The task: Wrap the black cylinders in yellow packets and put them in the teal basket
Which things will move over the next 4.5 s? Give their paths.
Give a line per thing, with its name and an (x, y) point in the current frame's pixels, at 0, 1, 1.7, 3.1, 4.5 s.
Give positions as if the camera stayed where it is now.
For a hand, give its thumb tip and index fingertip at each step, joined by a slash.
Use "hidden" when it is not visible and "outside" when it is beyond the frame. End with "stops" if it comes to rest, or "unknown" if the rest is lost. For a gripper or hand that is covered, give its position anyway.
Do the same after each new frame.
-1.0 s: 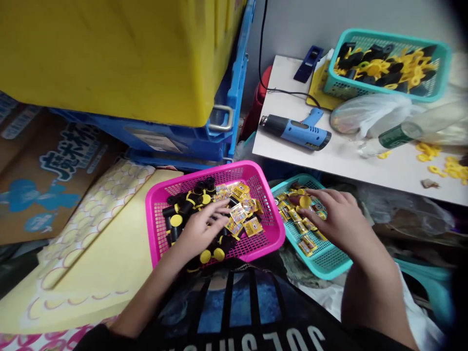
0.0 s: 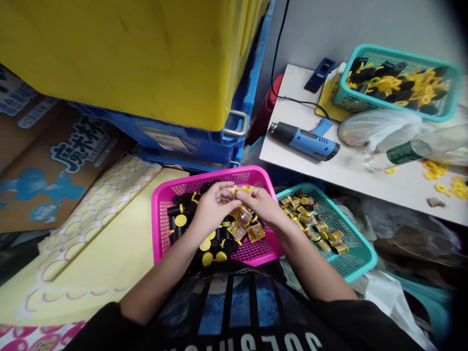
yellow printed packet: (242, 191) (198, 201) (214, 208) (290, 208) hidden
black cylinder with yellow cap: hidden (216, 207) (224, 204) (291, 207) hidden
left hand: (240, 201)/(232, 186) (192, 199)/(192, 194) (210, 205)/(211, 199) (208, 201)/(212, 197) (227, 207)/(223, 191)
right hand: (237, 193)/(234, 202) (219, 211)/(215, 202) (222, 212)/(224, 198) (275, 204)/(276, 203) (231, 206)/(230, 213)

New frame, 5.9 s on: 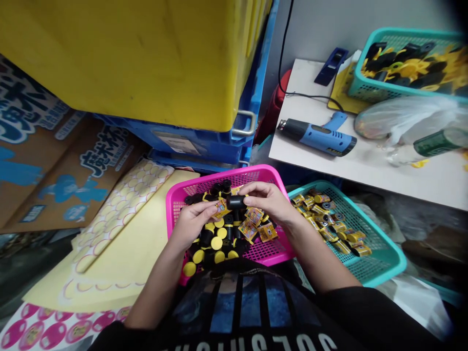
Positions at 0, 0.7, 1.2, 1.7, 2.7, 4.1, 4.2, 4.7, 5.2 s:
yellow printed packet: (219, 209) (221, 212) (225, 214) (256, 210) hidden hidden hidden hidden hidden
black cylinder with yellow cap: (236, 202) (230, 211) (232, 213) (262, 211) hidden hidden hidden hidden hidden
yellow printed packet: hidden hidden hidden hidden (253, 205) (204, 205) (207, 205) (218, 208) (219, 211)
black cylinder with yellow cap: hidden hidden hidden hidden hidden (227, 212) (233, 198) (231, 205) (230, 209)
left hand: (219, 206)/(221, 202) (232, 218)/(229, 203) (232, 215)/(233, 202) (261, 214)/(262, 190) (235, 206)/(237, 202) (202, 200)/(202, 198) (205, 202)/(204, 200) (218, 203)/(218, 200) (233, 216)/(228, 201)
right hand: (242, 202)/(239, 195) (237, 205)/(232, 197) (249, 200)/(226, 202) (257, 223)/(255, 207) (251, 205)/(254, 208) (225, 220)/(221, 213) (236, 203)/(235, 191) (237, 204)/(238, 199) (236, 204)/(223, 199)

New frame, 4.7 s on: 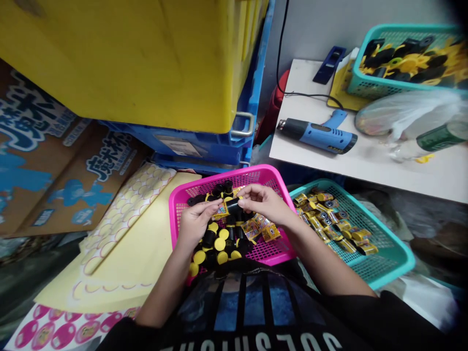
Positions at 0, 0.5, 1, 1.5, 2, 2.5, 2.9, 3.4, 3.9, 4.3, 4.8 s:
yellow printed packet: (220, 209) (221, 211) (224, 213) (306, 205) hidden hidden hidden hidden hidden hidden hidden
black cylinder with yellow cap: (233, 205) (231, 209) (232, 212) (311, 205) hidden hidden hidden hidden hidden hidden hidden
yellow printed packet: hidden hidden hidden hidden hidden (260, 218) (240, 200) (214, 202) (220, 207) (228, 209) (230, 209)
black cylinder with yellow cap: hidden hidden hidden hidden hidden hidden hidden hidden (253, 215) (248, 196) (241, 205)
left hand: (219, 203)/(220, 201) (234, 216)/(230, 202) (232, 214)/(231, 199) (229, 207)/(234, 198) (230, 209)/(235, 203) (243, 215)/(244, 204) (240, 198)/(229, 184) (216, 197)/(210, 190) (218, 201)/(217, 197) (223, 204)/(224, 200) (224, 203)/(227, 199)
right hand: (238, 204)/(239, 199) (237, 204)/(225, 200) (239, 213)/(227, 198) (299, 206)/(298, 202) (261, 224)/(260, 213) (264, 218)/(265, 219) (238, 196)/(245, 204) (231, 220)/(224, 220) (251, 204)/(251, 205) (254, 198)/(250, 184) (245, 211)/(243, 197)

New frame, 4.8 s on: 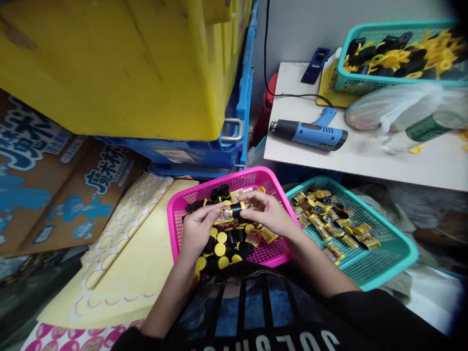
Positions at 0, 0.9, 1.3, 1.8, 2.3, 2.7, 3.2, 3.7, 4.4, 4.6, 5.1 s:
yellow printed packet: (225, 214) (221, 221) (221, 223) (223, 221) (231, 213) (233, 218) (225, 220) (226, 223) (226, 213) (229, 213) (226, 216)
black cylinder with yellow cap: (236, 209) (230, 220) (229, 221) (228, 220) (233, 211) (235, 216) (230, 219) (231, 223) (230, 213) (232, 212) (233, 211)
left hand: (219, 208)/(222, 204) (235, 224)/(231, 212) (238, 226)/(232, 211) (232, 216)/(233, 210) (228, 220)/(225, 206) (230, 223)/(227, 211) (239, 226)/(232, 211) (241, 232)/(236, 214) (234, 216)/(233, 201) (223, 218)/(225, 200) (221, 219)/(224, 206)
right hand: (240, 215)/(237, 201) (235, 214)/(223, 212) (235, 214)/(224, 211) (234, 215)/(223, 204) (234, 217)/(229, 188) (235, 222)/(231, 194) (237, 215)/(219, 203) (240, 216)/(226, 211) (239, 204)/(228, 196) (239, 212)/(231, 200) (233, 223)/(232, 200)

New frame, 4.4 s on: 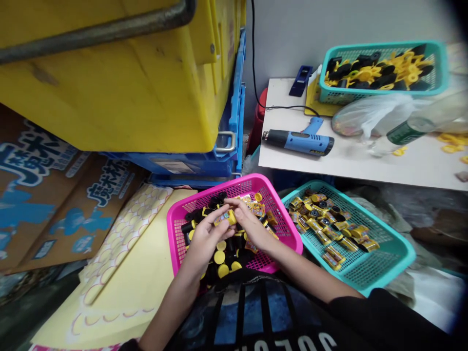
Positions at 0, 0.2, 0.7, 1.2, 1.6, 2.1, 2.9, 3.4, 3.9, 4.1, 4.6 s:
yellow printed packet: (223, 219) (226, 219) (223, 222) (221, 230) (225, 232) (252, 223) hidden hidden hidden hidden hidden
black cylinder with yellow cap: (227, 218) (228, 218) (230, 217) (227, 227) (230, 230) (256, 223) hidden hidden hidden hidden hidden
black cylinder with yellow cap: hidden hidden hidden hidden hidden hidden hidden (243, 214) (247, 202) (262, 200) (263, 212)
left hand: (230, 222)/(230, 207) (220, 224)/(222, 206) (218, 224)/(221, 212) (238, 234)/(229, 219) (241, 232)/(233, 220) (267, 231)/(262, 216) (226, 207)/(225, 201) (236, 226)/(238, 225) (253, 240)/(254, 242) (246, 231)/(246, 221) (260, 211)/(259, 205)
right hand: (235, 209)/(225, 203) (235, 217)/(228, 206) (229, 228)/(228, 206) (233, 217)/(218, 214) (234, 220)/(224, 217) (271, 218)/(247, 209) (308, 201)/(301, 201) (242, 222)/(244, 214) (247, 211)/(247, 199) (260, 209)/(260, 195) (267, 221)/(257, 193)

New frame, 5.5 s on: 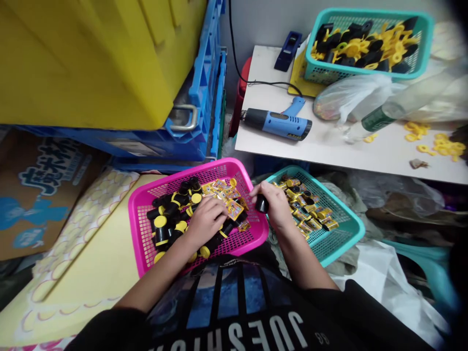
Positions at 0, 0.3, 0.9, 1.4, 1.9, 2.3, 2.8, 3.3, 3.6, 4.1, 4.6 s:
black cylinder with yellow cap: (262, 203) (238, 201) (233, 190) (224, 184) (217, 194) (207, 200) (207, 207) (211, 211) (283, 197) hidden hidden
yellow printed packet: hidden (215, 208) (208, 188) (200, 196) (202, 199) (196, 203) (195, 209) (202, 211) (281, 200) hidden hidden
left hand: (226, 213)/(228, 217) (209, 215)/(213, 218) (200, 199)/(197, 185) (194, 196)/(194, 192) (196, 199)/(198, 193) (204, 206)/(202, 195) (209, 215)/(205, 202) (207, 209)/(208, 203) (204, 207)/(207, 189) (205, 205)/(212, 204) (221, 198)/(225, 190)
right hand: (259, 182)/(248, 195) (219, 206)/(221, 199) (214, 187)/(221, 193) (229, 183)/(225, 173) (219, 196)/(215, 188) (218, 190)/(202, 184) (210, 203)/(202, 201) (205, 221)/(202, 199) (270, 203)/(270, 189) (230, 220)/(230, 216) (239, 228)/(227, 218)

